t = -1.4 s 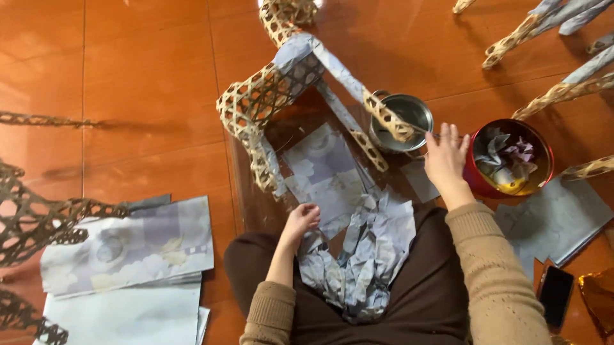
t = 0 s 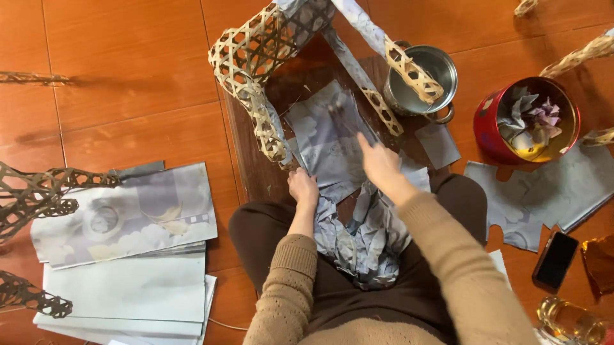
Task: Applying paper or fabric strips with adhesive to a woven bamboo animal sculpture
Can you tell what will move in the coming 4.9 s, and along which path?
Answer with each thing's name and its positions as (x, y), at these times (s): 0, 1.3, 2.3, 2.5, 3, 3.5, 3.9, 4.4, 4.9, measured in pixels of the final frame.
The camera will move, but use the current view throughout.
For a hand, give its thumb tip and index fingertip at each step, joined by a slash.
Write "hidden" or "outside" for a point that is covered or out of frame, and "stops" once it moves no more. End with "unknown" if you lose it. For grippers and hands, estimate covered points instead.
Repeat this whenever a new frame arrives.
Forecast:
metal glue applicator: (347, 123) (438, 114) (372, 169) (357, 123) (341, 162) (328, 124) (374, 109) (316, 117) (373, 99)
lavender patterned paper sheet: (328, 144) (333, 137) (329, 137) (327, 139) (328, 137) (317, 137) (336, 141) stops
left hand: (316, 178)/(305, 176) (322, 171)/(310, 169) (323, 162)/(322, 162) (324, 160)/(322, 161) (322, 163)/(320, 164) (323, 165)/(324, 164) (325, 169)/(327, 171) (322, 168)/(324, 170) (327, 166)/(326, 166)
right hand: (369, 155)/(359, 136) (445, 128)/(448, 126) (388, 209)/(386, 189) (369, 159)/(367, 141) (370, 190)/(356, 172) (345, 144)/(339, 126) (381, 145)/(385, 125) (341, 143)/(332, 128) (386, 128)/(388, 125)

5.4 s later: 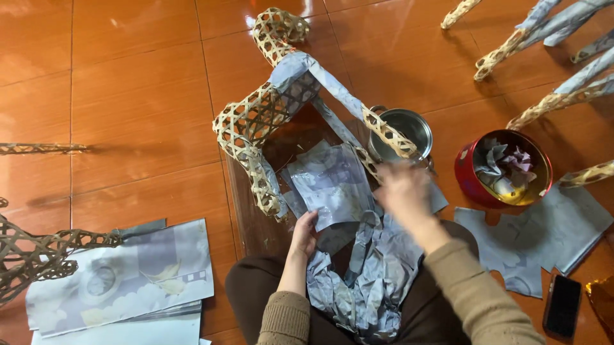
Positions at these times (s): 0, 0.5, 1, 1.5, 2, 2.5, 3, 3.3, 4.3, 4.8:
metal glue applicator: (383, 161) (410, 168) stops
lavender patterned paper sheet: (332, 190) (338, 184) (361, 213) (316, 218) (268, 216) (272, 214) (266, 211) (266, 214) (261, 180) (258, 182)
woven bamboo animal sculpture: (267, 107) (267, 107) (267, 107) (267, 107) (267, 107) (267, 107) (267, 107) (267, 107) (271, 130) (268, 131)
left hand: (318, 210)/(319, 209) (310, 201)/(325, 205) (243, 202)/(266, 193) (258, 220)/(279, 220) (180, 214)/(185, 198) (247, 170)/(243, 154) (244, 193)/(235, 189) (249, 203)/(240, 197) (289, 187)/(249, 190) (290, 191)/(278, 187)
right hand: (380, 188)/(380, 163) (364, 149)/(361, 150) (402, 224)/(381, 222) (298, 178)/(299, 190) (244, 158)/(258, 163) (254, 156)/(254, 149) (248, 179)/(255, 162) (244, 180)/(262, 162) (272, 183)/(267, 189) (269, 208)/(271, 187)

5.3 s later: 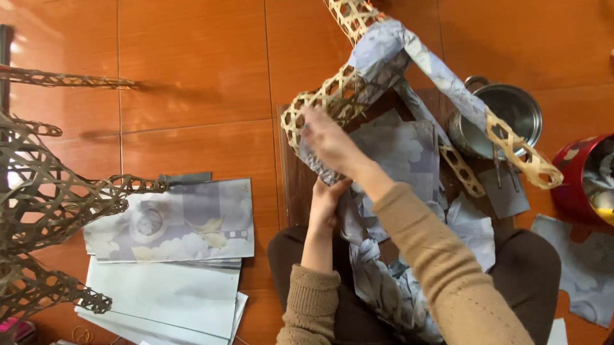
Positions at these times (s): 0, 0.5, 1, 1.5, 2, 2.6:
lavender patterned paper sheet: (324, 170) (339, 184) (339, 182) (333, 174) (331, 176) (327, 179)
left hand: (356, 176)/(343, 166) (353, 178)/(341, 170) (356, 176)/(343, 168) (352, 177)/(340, 166) (336, 168)/(334, 164) (310, 176)/(351, 173)
right hand: (302, 114)/(295, 103) (349, 241)/(373, 202) (365, 249)/(366, 213) (347, 180)/(355, 173) (342, 187)/(344, 182) (327, 238)/(325, 215)

